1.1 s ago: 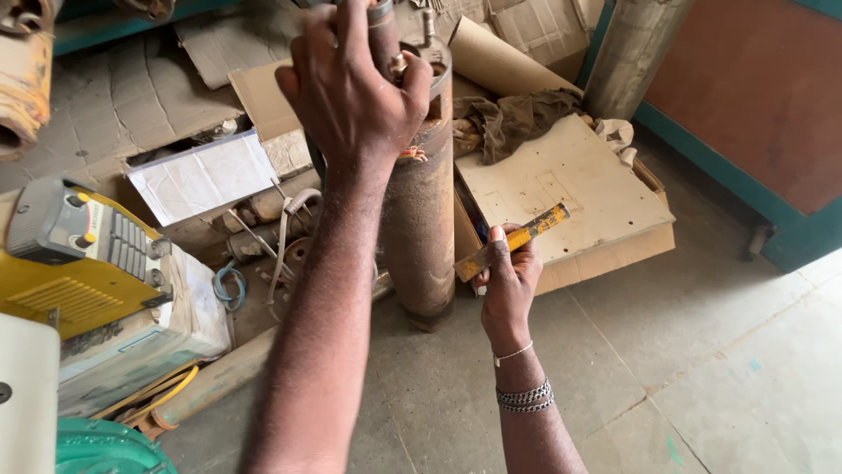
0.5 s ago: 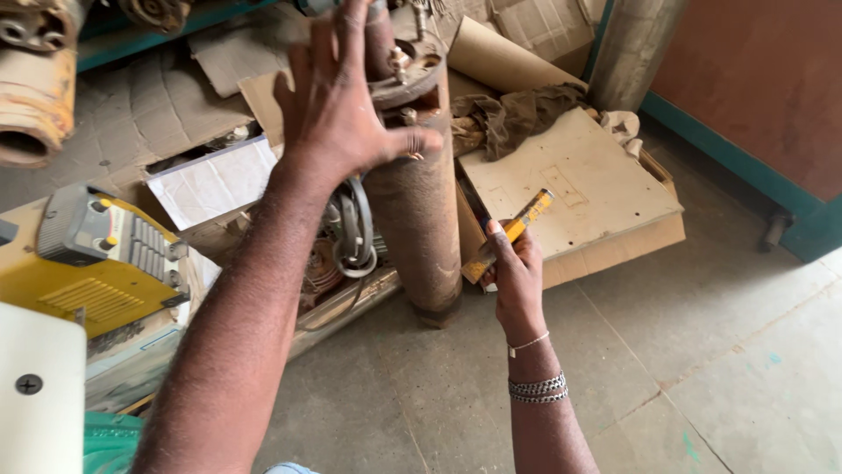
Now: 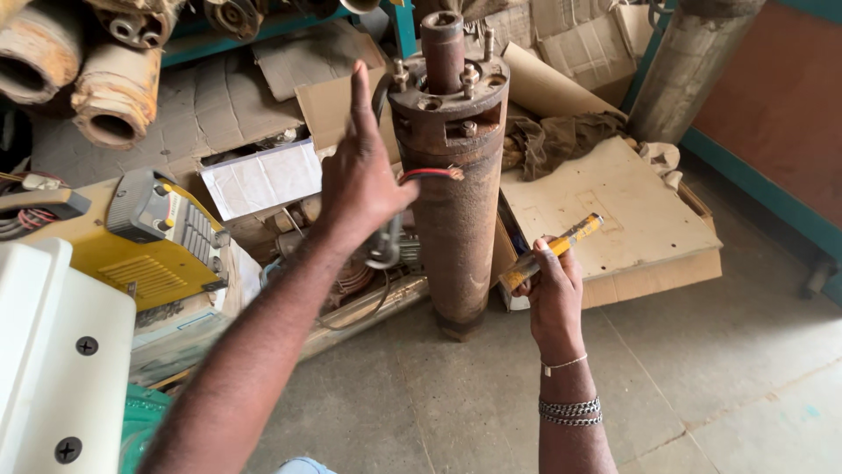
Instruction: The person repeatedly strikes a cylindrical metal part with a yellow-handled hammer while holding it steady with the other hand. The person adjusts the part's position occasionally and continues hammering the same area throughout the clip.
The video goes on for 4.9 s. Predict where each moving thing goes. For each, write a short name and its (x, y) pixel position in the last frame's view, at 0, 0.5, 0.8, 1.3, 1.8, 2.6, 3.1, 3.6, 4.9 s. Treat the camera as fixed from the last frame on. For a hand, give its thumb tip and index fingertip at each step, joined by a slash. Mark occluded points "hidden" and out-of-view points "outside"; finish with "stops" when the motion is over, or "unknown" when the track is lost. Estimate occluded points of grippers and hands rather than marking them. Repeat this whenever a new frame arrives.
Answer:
yellow metal chisel: (551, 252) (582, 251) (586, 252) (570, 241) (561, 217) (536, 139) (512, 115) (518, 123) (549, 145)
coiled black power cable: (384, 230) (333, 23) (339, 180) (354, 190) stops
left hand: (419, 186)/(350, 76) (300, 31)/outside (355, 41)/(364, 1) (446, 17)/(450, 17) (443, 57)/(430, 11) (405, 64)/(407, 42) (416, 73)/(416, 83) (419, 68)/(420, 89) (412, 68)/(414, 71)
right hand: (543, 243)/(538, 246) (573, 241)/(566, 245) (575, 245)/(569, 245) (565, 239)/(555, 235) (563, 219)/(564, 203) (511, 127)/(541, 117) (490, 109)/(510, 100) (520, 116)/(532, 108) (544, 137)/(558, 134)

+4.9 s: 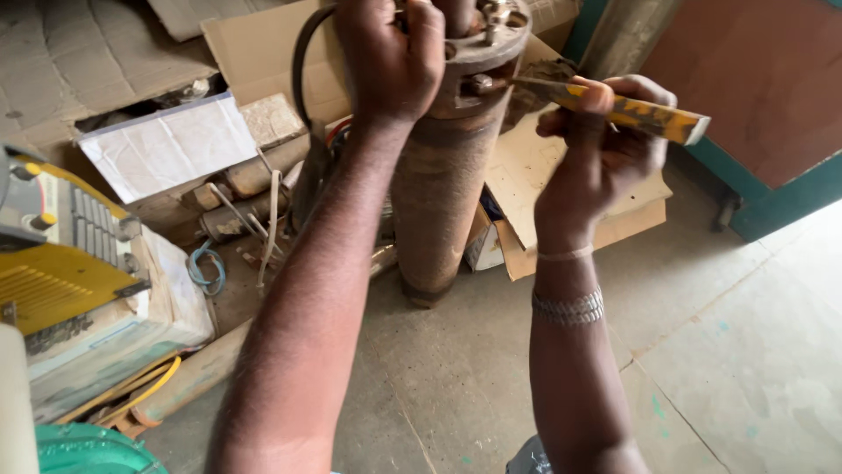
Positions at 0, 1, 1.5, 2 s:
yellow metal chisel: (610, 107) (566, 125) (572, 119) (551, 126)
left hand: outside/(418, 4) outside/(424, 12) outside/(422, 11) outside/(414, 24)
right hand: (610, 97)/(617, 92) (558, 130)/(600, 111) (575, 119)/(607, 101) (524, 113)/(569, 98)

